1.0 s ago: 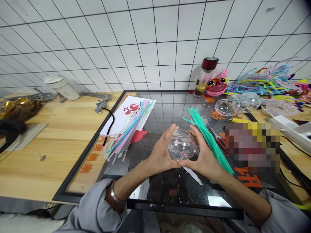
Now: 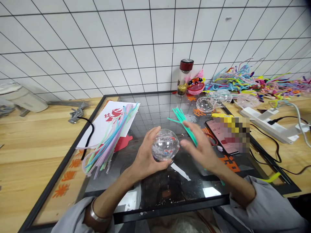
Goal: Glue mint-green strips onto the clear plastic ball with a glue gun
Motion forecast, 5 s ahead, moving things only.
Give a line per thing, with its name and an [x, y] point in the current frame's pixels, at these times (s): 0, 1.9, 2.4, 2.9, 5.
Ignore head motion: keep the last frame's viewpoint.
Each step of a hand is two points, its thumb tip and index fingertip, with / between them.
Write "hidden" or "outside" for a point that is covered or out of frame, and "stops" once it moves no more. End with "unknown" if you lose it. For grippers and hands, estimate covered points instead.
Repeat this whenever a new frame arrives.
yellow hot glue gun: [228, 120] [234, 98] [213, 106] [176, 125] hidden
right hand: [184, 140]/[184, 122] [241, 105]/[246, 98] [198, 123]/[202, 124] [170, 150]/[173, 132] unknown

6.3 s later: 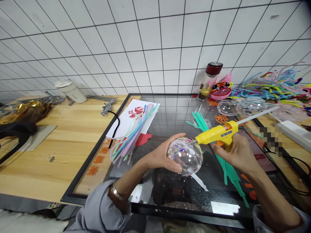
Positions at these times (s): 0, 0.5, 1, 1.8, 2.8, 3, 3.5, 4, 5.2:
clear plastic ball: [185, 157] [186, 160] [186, 160] [187, 161] [187, 164] [186, 163] [187, 161] [186, 160] [184, 157]
left hand: [183, 175]/[185, 136] [177, 174]/[188, 142] [176, 171]/[189, 141] [176, 172]/[189, 142] [175, 175]/[190, 143] [175, 175]/[190, 142] [174, 171]/[187, 142] [173, 170]/[186, 141] [174, 166]/[186, 139]

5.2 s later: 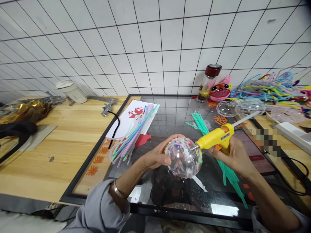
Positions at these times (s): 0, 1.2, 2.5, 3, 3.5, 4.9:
clear plastic ball: [183, 157] [183, 157] [181, 144] [180, 137] [183, 140] [181, 141]
yellow hot glue gun: [218, 137] [214, 134] [214, 129] [210, 124] [213, 128] [215, 129]
left hand: [172, 165]/[185, 140] [172, 163]/[185, 138] [171, 146]/[179, 129] [169, 137]/[181, 128] [170, 138]/[183, 132] [171, 140]/[181, 128]
right hand: [208, 148]/[215, 149] [206, 143]/[211, 147] [207, 138]/[212, 140] [204, 135]/[209, 139] [204, 136]/[211, 142] [209, 139]/[214, 142]

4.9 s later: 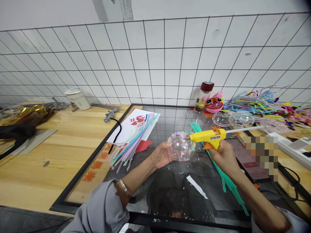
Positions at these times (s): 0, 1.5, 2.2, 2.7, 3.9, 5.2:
clear plastic ball: [181, 146] [181, 147] [182, 148] [183, 150] [182, 149] [184, 152]
left hand: [171, 145]/[181, 135] [171, 147]/[180, 135] [172, 148]/[182, 138] [173, 151]/[183, 140] [170, 149]/[182, 137] [171, 151]/[185, 141]

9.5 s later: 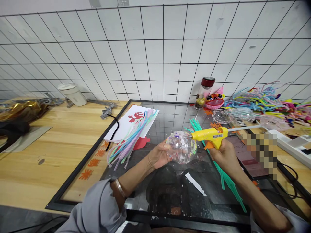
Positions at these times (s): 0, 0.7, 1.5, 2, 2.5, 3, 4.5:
clear plastic ball: [181, 147] [182, 149] [180, 146] [174, 141] [168, 135] [173, 143] [174, 143]
yellow hot glue gun: [213, 135] [213, 135] [213, 134] [200, 138] [198, 137] [220, 124] [217, 116]
right hand: [207, 144]/[211, 148] [206, 143]/[211, 148] [206, 143]/[210, 146] [203, 148]/[207, 150] [203, 147]/[205, 147] [225, 131]/[226, 132] [221, 127]/[222, 124]

